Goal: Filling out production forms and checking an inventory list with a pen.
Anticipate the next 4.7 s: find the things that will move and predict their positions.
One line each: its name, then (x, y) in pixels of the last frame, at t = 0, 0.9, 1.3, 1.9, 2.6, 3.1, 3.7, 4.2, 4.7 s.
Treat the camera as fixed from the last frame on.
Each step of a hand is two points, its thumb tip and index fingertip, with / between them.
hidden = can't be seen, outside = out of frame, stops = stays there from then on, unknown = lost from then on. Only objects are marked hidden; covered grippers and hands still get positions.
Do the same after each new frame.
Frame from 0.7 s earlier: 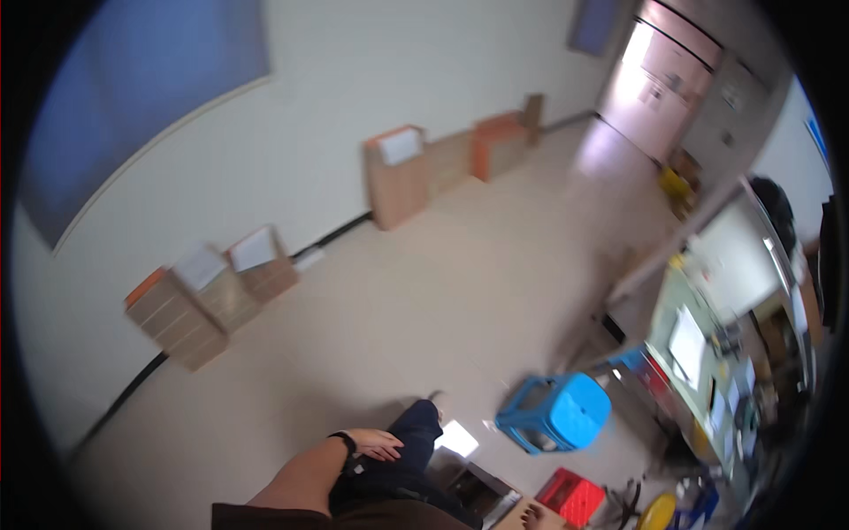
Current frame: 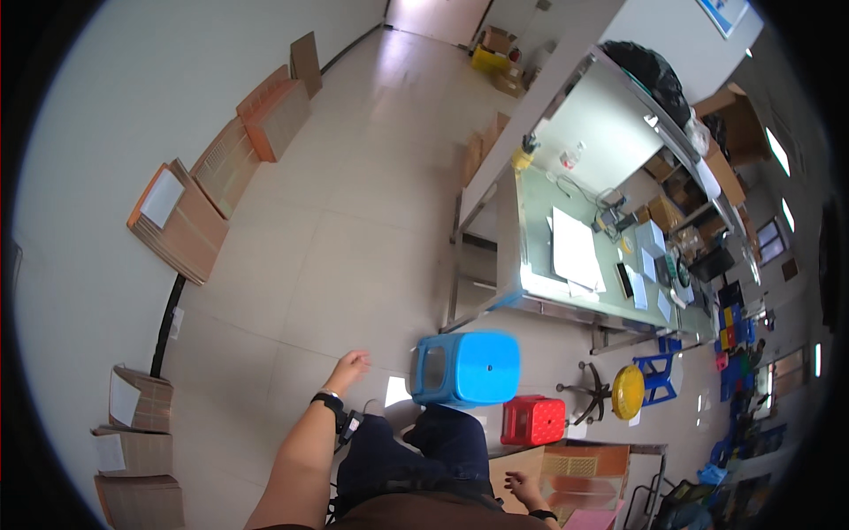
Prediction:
left hand: (363, 359)/(366, 357) (344, 374)/(346, 373) (317, 412)/(316, 412) (375, 364)/(377, 362) (409, 345)/(409, 345) (387, 339)/(386, 339) (427, 364)/(427, 363) (378, 354)/(380, 354) (300, 325)/(301, 326)
right hand: (512, 480)/(507, 474) (504, 467)/(500, 463) (502, 444)/(499, 443) (509, 470)/(504, 468) (560, 418)/(555, 414) (537, 459)/(532, 456) (553, 416)/(547, 413) (491, 432)/(487, 426) (450, 437)/(445, 431)

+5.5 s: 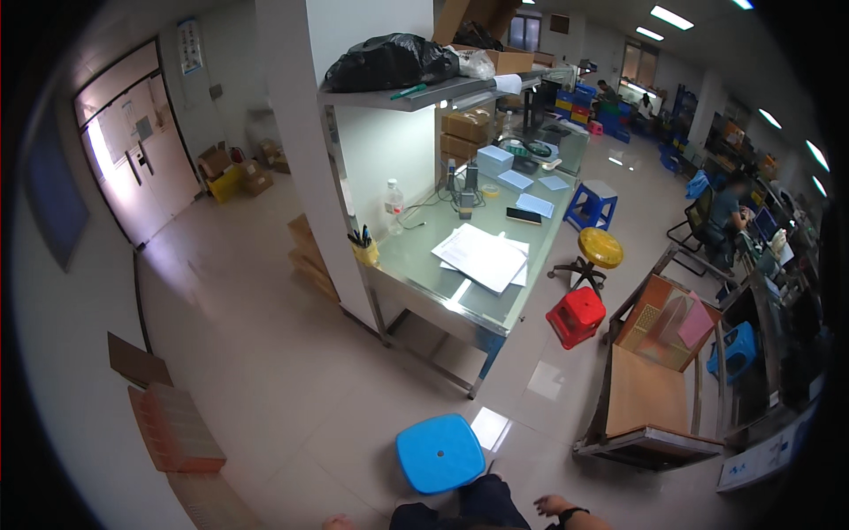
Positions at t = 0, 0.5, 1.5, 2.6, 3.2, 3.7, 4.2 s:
left hand: (344, 516)/(347, 513) (374, 477)/(380, 474) (397, 438)/(395, 443) (478, 354)/(489, 334) (513, 348)/(518, 338) (609, 502)/(609, 502) (650, 495)/(645, 493)
right hand: (541, 502)/(535, 502) (536, 528)/(531, 525) (550, 514)/(546, 510) (529, 512)/(526, 509) outside outside outside

